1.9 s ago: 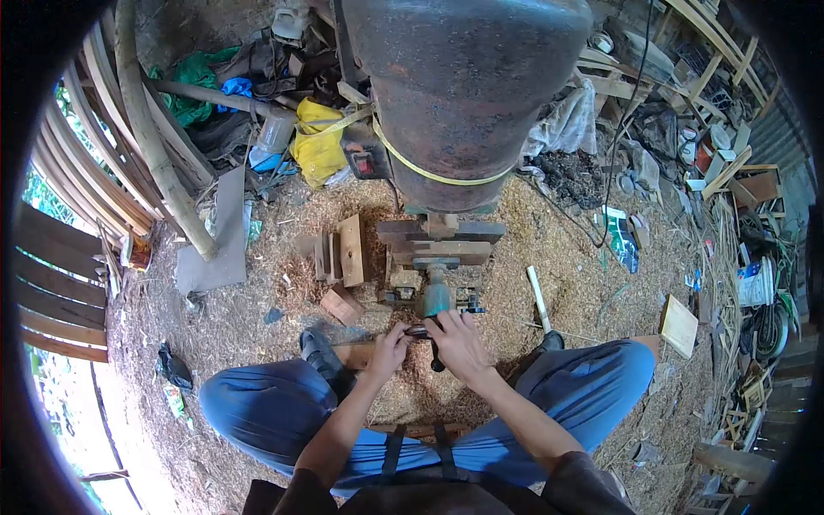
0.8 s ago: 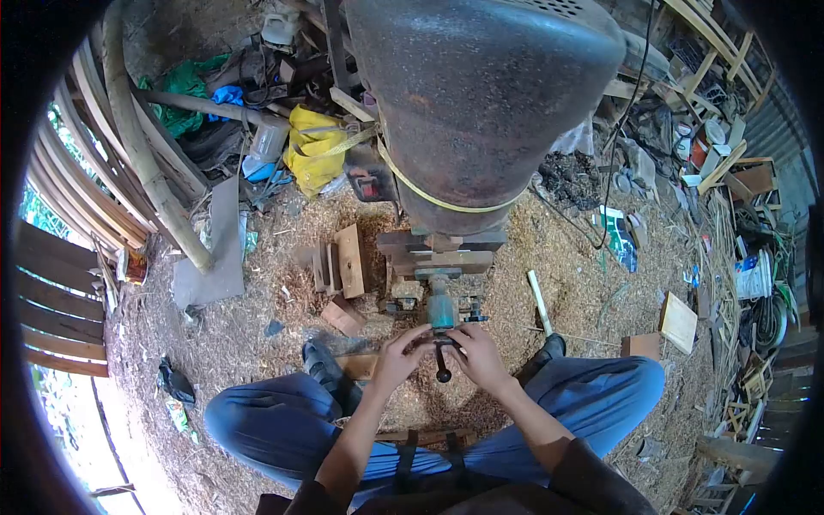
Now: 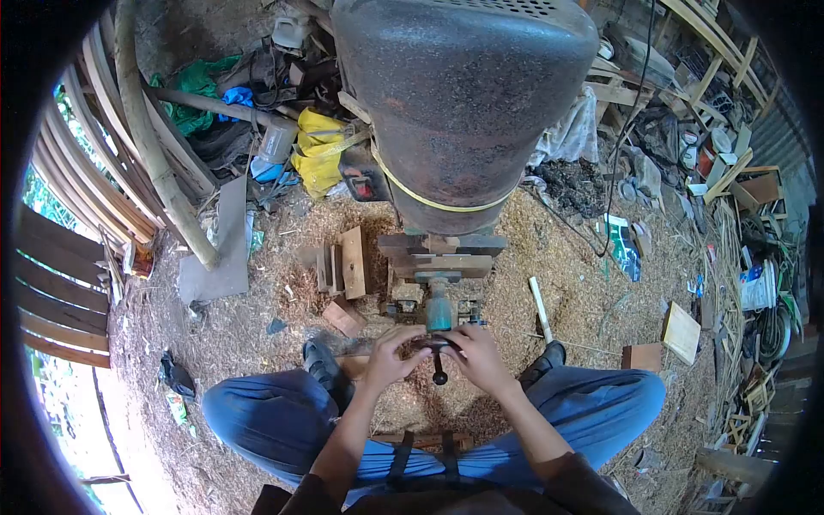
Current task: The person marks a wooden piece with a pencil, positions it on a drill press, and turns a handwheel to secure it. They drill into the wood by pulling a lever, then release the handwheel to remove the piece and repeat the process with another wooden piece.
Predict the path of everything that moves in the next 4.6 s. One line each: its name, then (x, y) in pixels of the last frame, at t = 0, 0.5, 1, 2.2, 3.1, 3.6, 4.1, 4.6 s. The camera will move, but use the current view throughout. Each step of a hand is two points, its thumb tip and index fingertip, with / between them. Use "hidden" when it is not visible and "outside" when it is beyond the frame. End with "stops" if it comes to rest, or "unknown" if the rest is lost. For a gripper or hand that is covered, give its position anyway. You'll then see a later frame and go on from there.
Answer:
black metal handwheel: (434, 341) (438, 344) (438, 344) (438, 344) (438, 344) (438, 344) (436, 344) (451, 340)
left hand: (426, 345)/(423, 333) (428, 316)/(425, 304) (436, 289)/(413, 274) (402, 309)/(410, 307) (410, 314)/(416, 309) (416, 311)/(421, 306) (420, 309)/(423, 303) (482, 319)/(485, 307)
right hand: (443, 350)/(443, 337) (448, 322)/(450, 305) (448, 289)/(461, 271) (479, 355)/(477, 337) (476, 348)/(474, 330) (465, 351)/(468, 333) (452, 346)/(457, 326) (507, 321)/(514, 304)

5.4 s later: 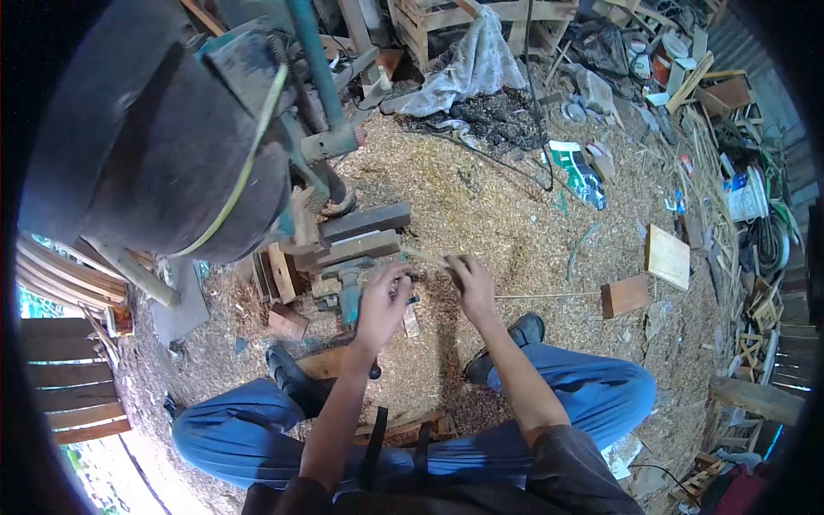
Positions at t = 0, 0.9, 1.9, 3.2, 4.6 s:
thin pale wooden strip: (438, 261) (408, 250) (386, 341) (394, 338) (417, 261)
left hand: (407, 281)/(408, 268) (349, 283)/(338, 261) (341, 350)/(346, 335) (347, 348)/(342, 331) (340, 279)/(320, 268)
right hand: (459, 270)/(455, 254) (431, 255)/(417, 247) (398, 342)/(383, 323) (398, 340)/(377, 323) (415, 265)/(422, 258)

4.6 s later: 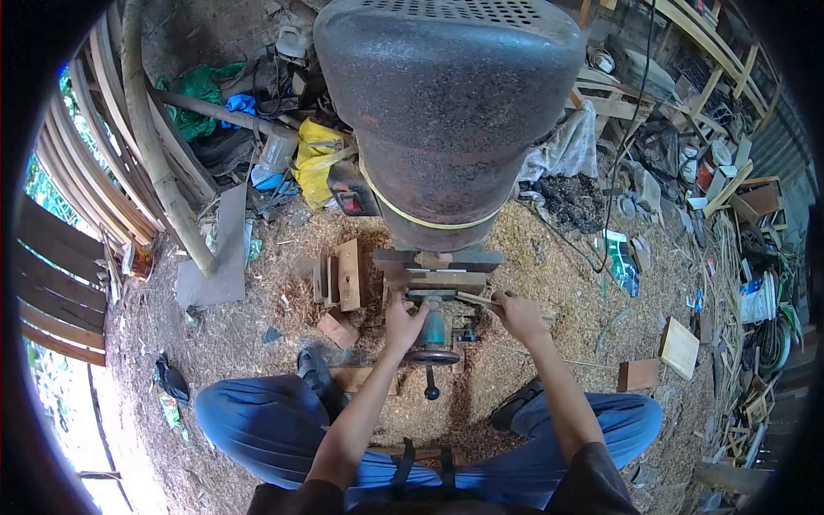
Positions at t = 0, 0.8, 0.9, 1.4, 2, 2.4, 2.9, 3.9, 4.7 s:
thin pale wooden strip: (496, 304) (487, 291) (490, 294) (483, 293) (495, 302) (489, 300) (466, 291) (442, 293) (437, 293)
left hand: (426, 301)/(406, 287) (437, 300)/(409, 283) (448, 297)/(414, 283) (448, 292)/(409, 290) (427, 295)/(415, 290) (435, 290)/(411, 282) (433, 289)/(417, 287) (411, 290)/(399, 291) (415, 289)/(394, 276)
right hand: (493, 307)/(499, 303) (496, 298)/(497, 291) (494, 298)/(497, 294) (483, 299)/(486, 291) (502, 316)/(503, 300) (508, 314)/(505, 300) (493, 301)/(485, 290) (483, 298)/(492, 293) (468, 294)/(480, 275)

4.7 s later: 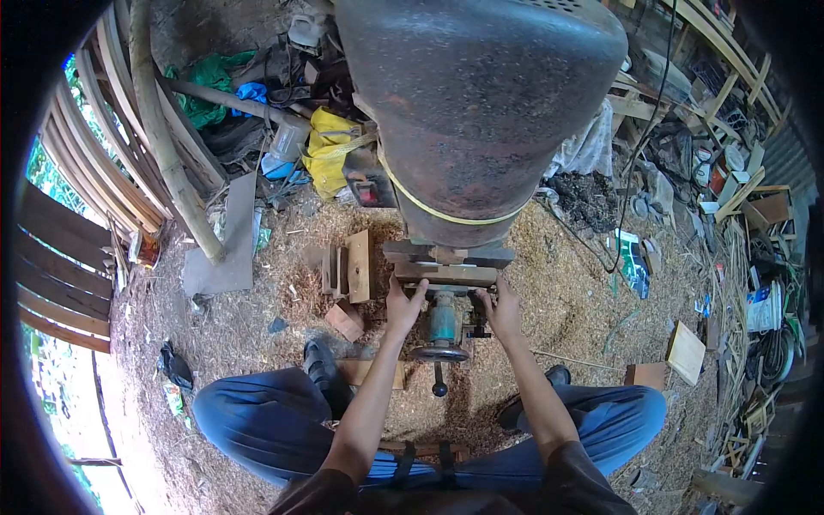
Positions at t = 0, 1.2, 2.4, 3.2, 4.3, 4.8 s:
left hand: (426, 284)/(405, 269) (419, 291)/(410, 290) (428, 358)/(429, 340) (417, 362)/(418, 343) (405, 299)/(403, 269) (409, 301)/(404, 268)
right hand: (480, 289)/(493, 271) (480, 294)/(499, 276) (454, 361)/(453, 346) (450, 361)/(451, 347) (483, 293)/(499, 266) (479, 298)/(501, 265)

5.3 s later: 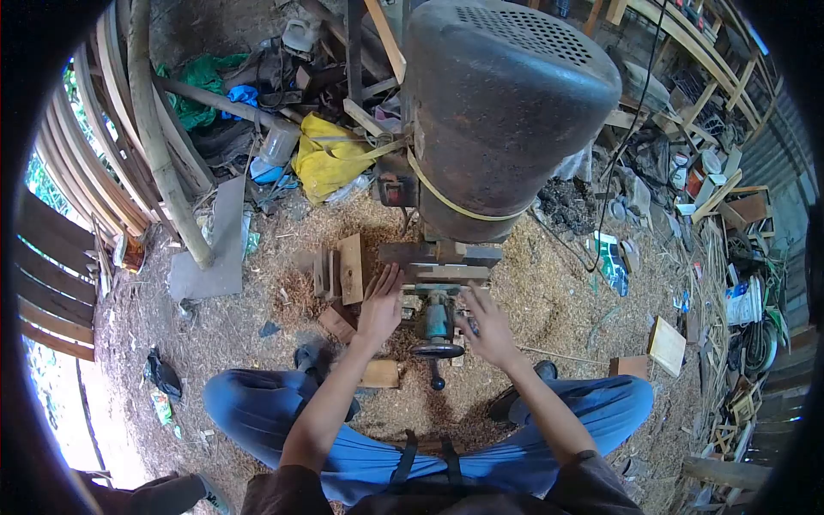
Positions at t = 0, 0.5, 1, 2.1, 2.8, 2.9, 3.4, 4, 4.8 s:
left hand: (395, 297)/(399, 272) (398, 300)/(398, 271) (409, 313)/(393, 290) (403, 277)/(377, 269) (404, 269)/(392, 280) (405, 269)/(398, 281) (424, 338)/(421, 318) (418, 361)/(416, 341) (418, 356)/(418, 341)
right hand: (461, 319)/(469, 287) (461, 299)/(466, 266) (479, 310)/(494, 284) (477, 275)/(487, 274) (472, 272)/(474, 275) (472, 272)/(475, 274) (458, 344)/(459, 320) (439, 356)/(437, 338) (442, 355)/(443, 340)

